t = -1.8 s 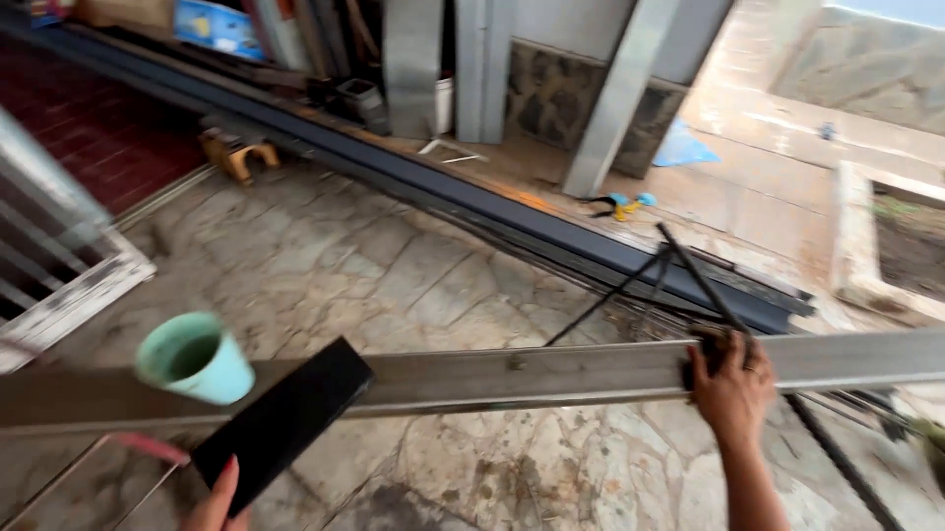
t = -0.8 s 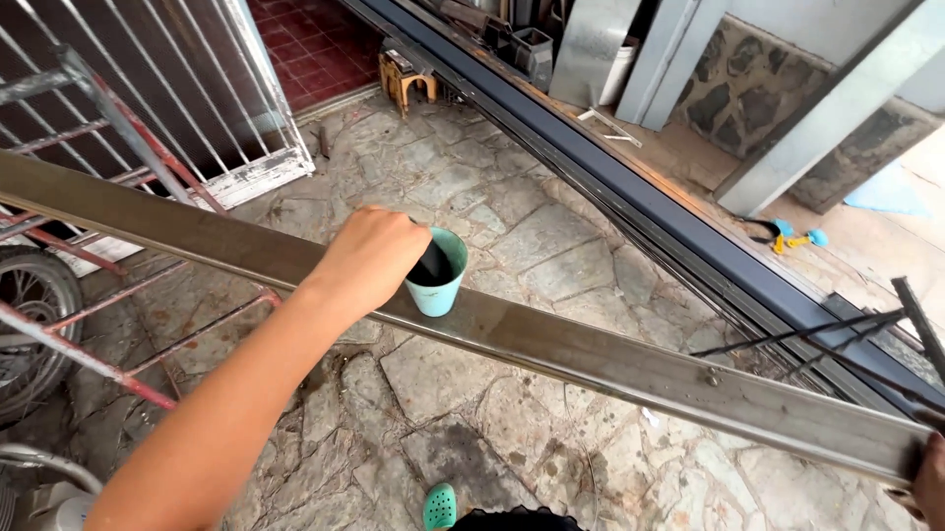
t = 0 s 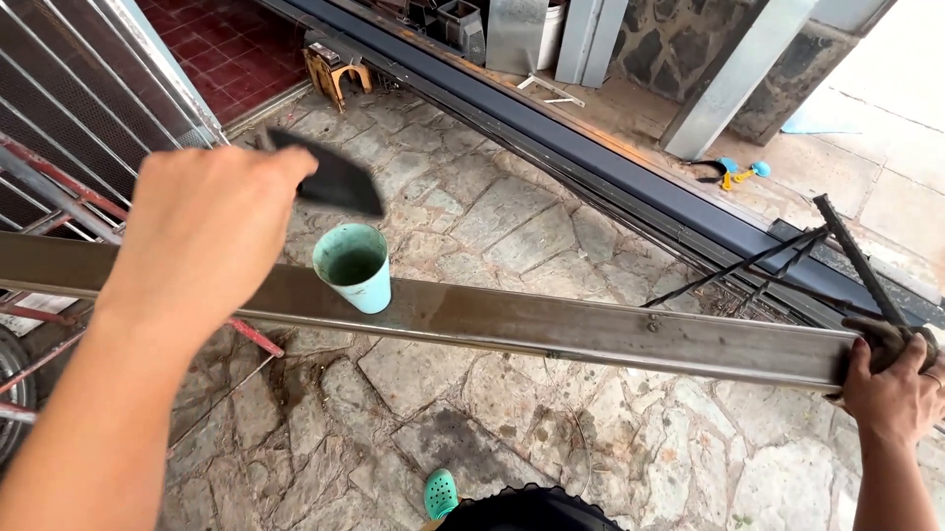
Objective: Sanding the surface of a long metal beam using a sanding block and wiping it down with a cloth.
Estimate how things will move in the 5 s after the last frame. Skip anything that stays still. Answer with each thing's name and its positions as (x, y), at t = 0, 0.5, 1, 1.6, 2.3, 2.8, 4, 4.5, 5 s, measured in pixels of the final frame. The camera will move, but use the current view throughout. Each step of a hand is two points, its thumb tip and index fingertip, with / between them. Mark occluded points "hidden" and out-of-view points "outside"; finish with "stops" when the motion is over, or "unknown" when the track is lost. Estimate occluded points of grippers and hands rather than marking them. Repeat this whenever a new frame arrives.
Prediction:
black sandpaper sheet: (328, 177) (540, 324) (541, 320) (528, 317) (513, 323) (513, 317) (616, 339) (504, 324) (489, 314)
brown woven cloth: (883, 344) (884, 343) (865, 368) (867, 358) (867, 364) (867, 367) (330, 413) (201, 223) (245, 236)
left hand: (255, 186)/(295, 183) (520, 373)/(585, 353) (624, 356)/(581, 286) (621, 338)/(552, 274) (598, 338)/(531, 273) (601, 323)/(530, 273) (340, 377)/(358, 381) (234, 208)/(206, 213) (262, 233)/(228, 205)
right hand: (864, 341)/(924, 336) (862, 341)/(917, 336) (878, 307)/(914, 338) (881, 308)/(913, 331) (883, 313)/(917, 330) (881, 309)/(906, 331) (593, 336)/(628, 278) (454, 334)/(502, 275) (441, 315)/(493, 265)

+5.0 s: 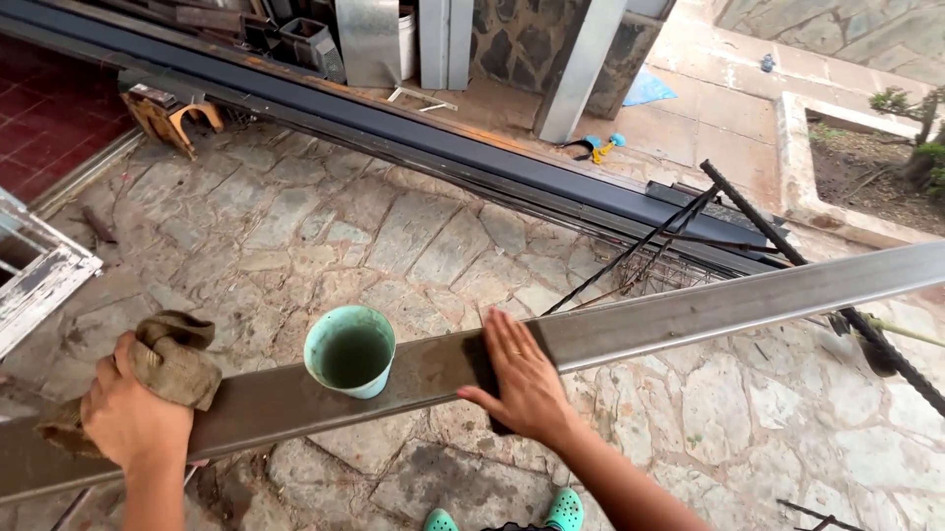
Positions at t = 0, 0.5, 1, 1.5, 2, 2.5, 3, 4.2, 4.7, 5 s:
black sandpaper sheet: (505, 372) (551, 362) (583, 338) (608, 325) (617, 308) (627, 305) (599, 308) (576, 321) (566, 331) (517, 350)
brown woven cloth: (162, 369) (169, 364) (174, 362) (175, 362) (174, 359) (178, 358) stops
left hand: (185, 357)/(127, 337) (185, 364)/(133, 335) (181, 364)/(136, 335) (184, 378)/(132, 338) (176, 360)/(131, 337) (178, 359)/(137, 336) (184, 361)/(138, 339) (183, 363)/(141, 335) (177, 365)/(144, 337) (184, 357)/(142, 338)
right hand: (457, 390)/(488, 317) (499, 371)/(544, 307) (529, 340)/(579, 288) (556, 322)/(605, 281) (570, 284)/(620, 259) (579, 277)/(636, 255) (543, 302)/(604, 263) (525, 327)/(567, 275) (526, 353)/(546, 283) (444, 378)/(489, 303)

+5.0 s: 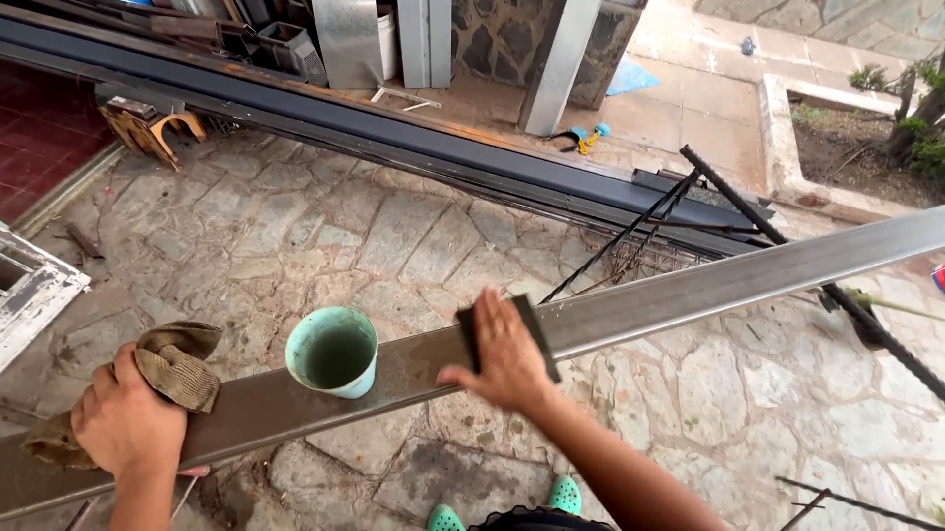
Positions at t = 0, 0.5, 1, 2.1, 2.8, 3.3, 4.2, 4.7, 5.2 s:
black sandpaper sheet: (505, 342) (501, 376) (522, 364) (504, 337) (595, 304) (570, 308) (558, 324) (501, 328) (480, 333)
left hand: (172, 367)/(128, 350) (176, 369)/(128, 348) (174, 368)/(131, 350) (156, 371)/(121, 353) (137, 393)/(105, 366) (154, 381)/(128, 354) (167, 382)/(144, 351) stops
right hand: (433, 373)/(476, 297) (439, 431)/(471, 335) (463, 400)/(506, 323) (444, 396)/(480, 296) (543, 316)/(582, 263) (516, 297)/(566, 256) (494, 343)/(544, 284) (439, 363)/(484, 288) (414, 367)/(461, 290)

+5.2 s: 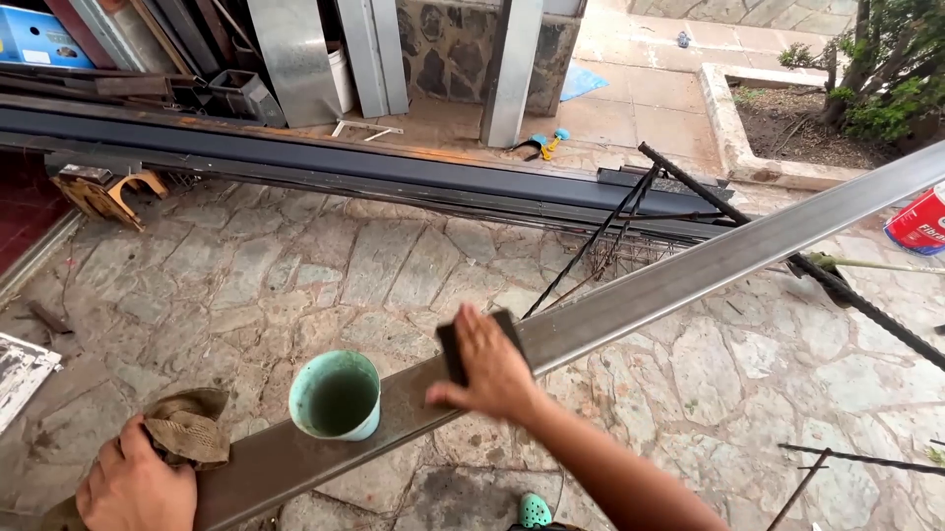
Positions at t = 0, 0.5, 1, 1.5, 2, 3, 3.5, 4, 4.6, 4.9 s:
black sandpaper sheet: (480, 351) (498, 389) (539, 368) (568, 337) (579, 324) (518, 330) (486, 379) (523, 349) (596, 307) (490, 375)
right hand: (422, 395)/(455, 312) (452, 453)/(473, 353) (488, 401)/(528, 325) (517, 357)/(561, 300) (524, 344)/(571, 290) (464, 357)/(501, 290) (441, 438)/(461, 342) (475, 387)/(504, 311) (549, 310)/(597, 271) (444, 412)/(465, 343)

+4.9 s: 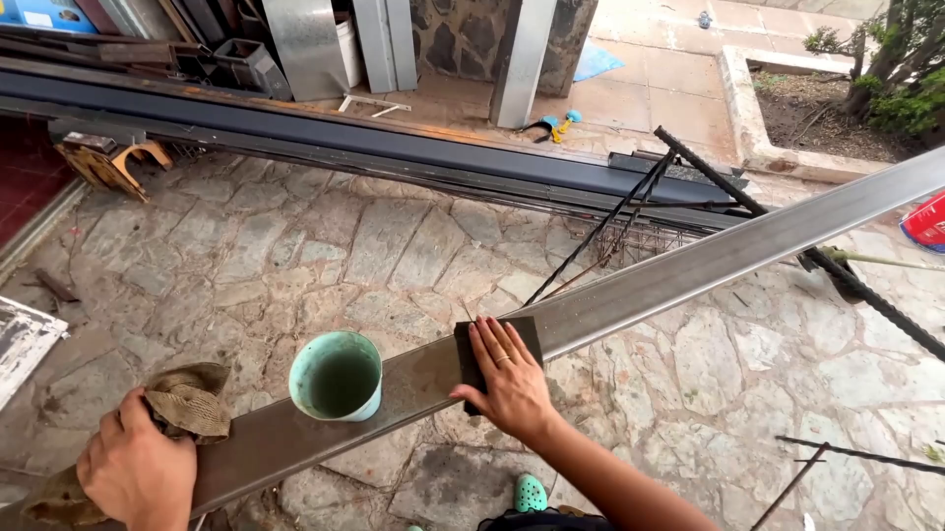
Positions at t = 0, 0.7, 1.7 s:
black sandpaper sheet: (496, 360) (621, 297) (591, 336)
right hand: (449, 395)/(472, 326) (574, 299)/(619, 266) (542, 365)/(586, 305)

